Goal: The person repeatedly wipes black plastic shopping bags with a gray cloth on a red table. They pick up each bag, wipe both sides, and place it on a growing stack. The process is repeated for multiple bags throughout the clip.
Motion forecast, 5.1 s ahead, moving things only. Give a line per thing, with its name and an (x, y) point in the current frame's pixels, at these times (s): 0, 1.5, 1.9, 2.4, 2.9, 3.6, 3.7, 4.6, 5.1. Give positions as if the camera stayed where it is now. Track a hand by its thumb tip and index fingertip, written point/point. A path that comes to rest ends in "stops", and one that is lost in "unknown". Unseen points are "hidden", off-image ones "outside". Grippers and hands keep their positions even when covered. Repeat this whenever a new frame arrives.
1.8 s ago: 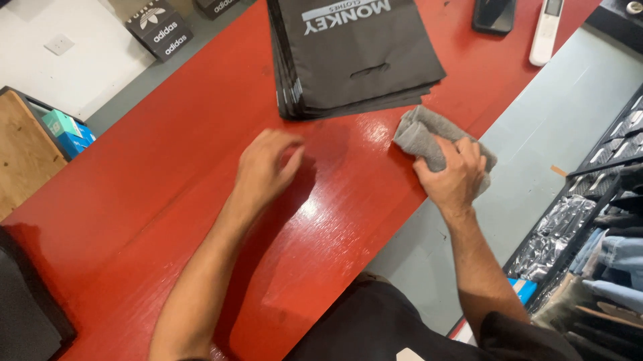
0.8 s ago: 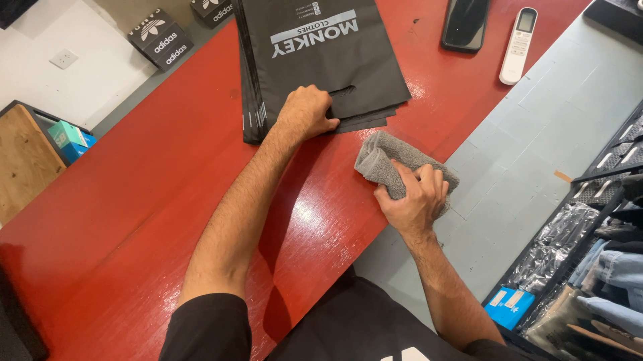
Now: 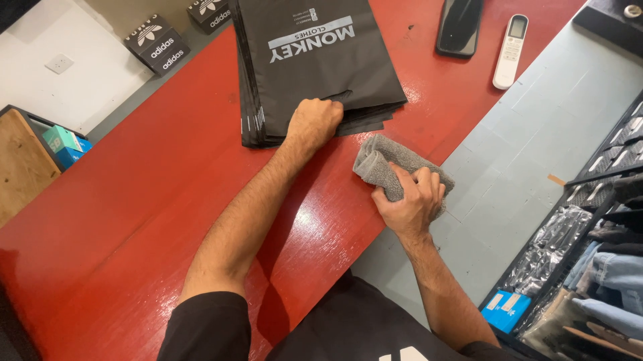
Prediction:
gray cloth: (398, 170) (373, 166) (217, 217) (338, 123) (371, 129) (216, 285) (216, 345) (218, 93) (225, 83)
black plastic shopping bag: (316, 48) (137, 354) (142, 354) (175, 328) outside (97, 337) (116, 317) (102, 333) outside
left hand: (330, 118)/(327, 117) outside outside/(164, 360) (111, 334)/(83, 334) outside outside outside outside outside
right hand: (380, 189)/(392, 166) (315, 214)/(313, 191) (172, 276)/(151, 260) (242, 197)/(230, 167) (285, 207)/(278, 183) outside outside (160, 135)/(154, 115) (191, 188)/(161, 183)

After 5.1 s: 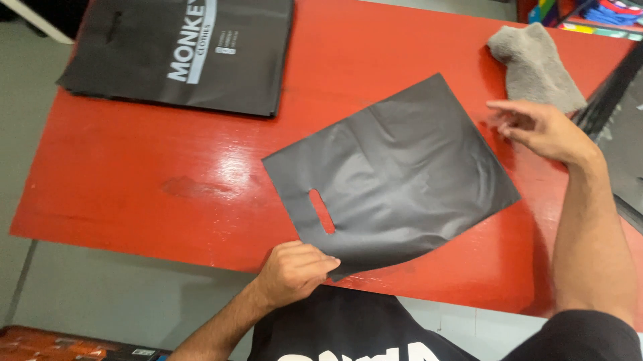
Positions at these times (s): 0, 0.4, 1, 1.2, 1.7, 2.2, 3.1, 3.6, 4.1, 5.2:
gray cloth: (535, 68) (535, 68) (535, 68) (535, 68) (535, 68) (535, 68) (535, 68) (513, 71) (494, 73) (446, 155)
black plastic shopping bag: (392, 180) (374, 171) (261, 122) (234, 72) (222, 48) (220, 47) (206, 39) (203, 46) stops
left hand: (325, 263)/(333, 263) (175, 150)/(184, 153) (91, 102)/(79, 74) (68, 40)/(49, 1) (100, 33)/(87, 11) (88, 19)/(81, 10) (88, 92)/(60, 41) (70, 67)/(56, 34) (164, 41)/(157, 4) (172, 47)/(161, 6)
right hand: (502, 132)/(487, 103) (490, 154)/(465, 144) (304, 86)/(308, 75) (278, 42)/(285, 31) (278, 31)/(285, 33) (282, 26)/(287, 30) (232, 114)/(267, 62) unknown

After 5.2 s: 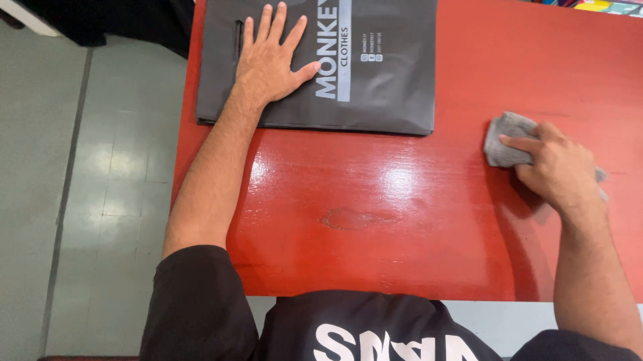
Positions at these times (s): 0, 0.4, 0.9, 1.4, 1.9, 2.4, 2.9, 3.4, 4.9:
gray cloth: (527, 148) outside outside outside outside outside outside outside outside
black plastic shopping bag: hidden outside outside outside outside outside (534, 210) (524, 207) (621, 130)
left hand: (319, 64)/(303, 17) (341, 57)/(332, 14) outside outside outside outside (481, 222)/(486, 223) (460, 228)/(480, 223) outside
right hand: (527, 166)/(505, 140) (614, 256)/(631, 231) outside outside outside outside outside outside outside

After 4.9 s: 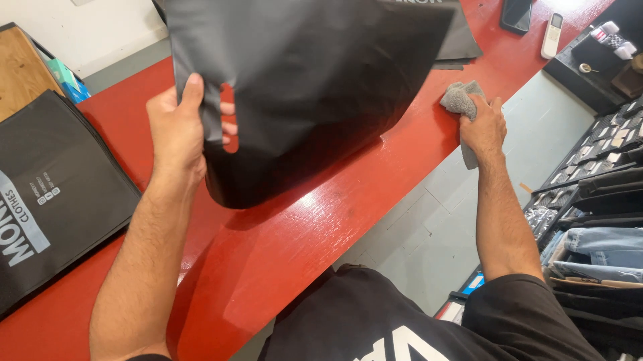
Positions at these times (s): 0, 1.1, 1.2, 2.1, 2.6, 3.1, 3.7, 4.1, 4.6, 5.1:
gray cloth: (466, 112) (304, 137) (251, 178) (281, 79) (492, 105) (425, 108) stops
black plastic shopping bag: (301, 85) (288, 174) (291, 170) (277, 171) (287, 167) (250, 206) outside outside outside outside
left hand: (197, 79)/(218, 92) (209, 200)/(210, 205) (211, 198)/(205, 196) (212, 201)/(187, 186) (205, 200)/(188, 222) (166, 244)/(154, 280) outside outside outside outside
right hand: (463, 117)/(466, 99) (338, 169)/(316, 122) (293, 207)/(260, 182) (296, 91)/(286, 78) (497, 106)/(503, 91) (295, 115)/(293, 77) (178, 218)/(151, 184) (108, 138)/(110, 138) (116, 199)/(105, 204) (131, 204)/(120, 206)

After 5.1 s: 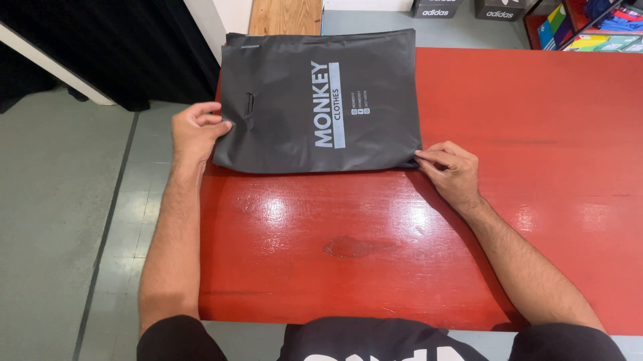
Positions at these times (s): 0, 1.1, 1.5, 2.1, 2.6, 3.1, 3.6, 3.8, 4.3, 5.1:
left hand: (231, 125)/(218, 103) (248, 101)/(223, 94) (255, 102)/(227, 88) (256, 100)/(232, 88) (255, 98)/(232, 90) (256, 91)/(232, 88) (360, 91)/(363, 57) (507, 119)/(526, 99) outside outside
right hand: (418, 156)/(415, 153) (409, 168)/(417, 149) (407, 168)/(414, 152) (407, 167)/(415, 156) (407, 166)/(413, 157) (407, 168)/(417, 153) (554, 188)/(574, 166) outside outside outside

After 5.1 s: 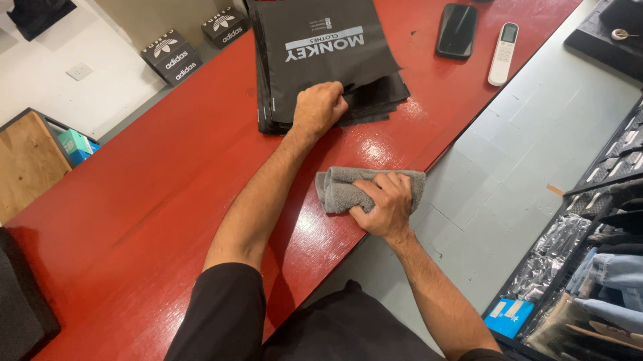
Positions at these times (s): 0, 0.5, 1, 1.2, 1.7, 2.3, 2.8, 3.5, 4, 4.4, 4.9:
gray cloth: (364, 190) (392, 227) outside outside (301, 199) (263, 266) (392, 284) (326, 294) outside (127, 252) (189, 196)
black plastic shopping bag: (327, 42) (246, 258) (171, 346) (180, 335) (170, 328) (156, 306) (172, 284) (95, 343) (132, 313) (113, 327) (124, 318)
left hand: (337, 100)/(336, 100) (185, 318)/(182, 324) (145, 341)/(125, 306) (150, 337)/(128, 291) (149, 331)/(119, 284) (131, 320)/(89, 283) (97, 260)/(83, 256) outside outside/(121, 325) outside/(104, 328) outside/(108, 327)
right hand: (356, 204)/(356, 187) (413, 227)/(419, 199) (153, 326)/(123, 297) (114, 313)/(78, 291) (324, 176)/(325, 150) (304, 256)/(297, 225) (420, 263)/(429, 236) (365, 270)/(367, 238) outside/(133, 349) (208, 232)/(191, 202) (234, 179)/(228, 158)

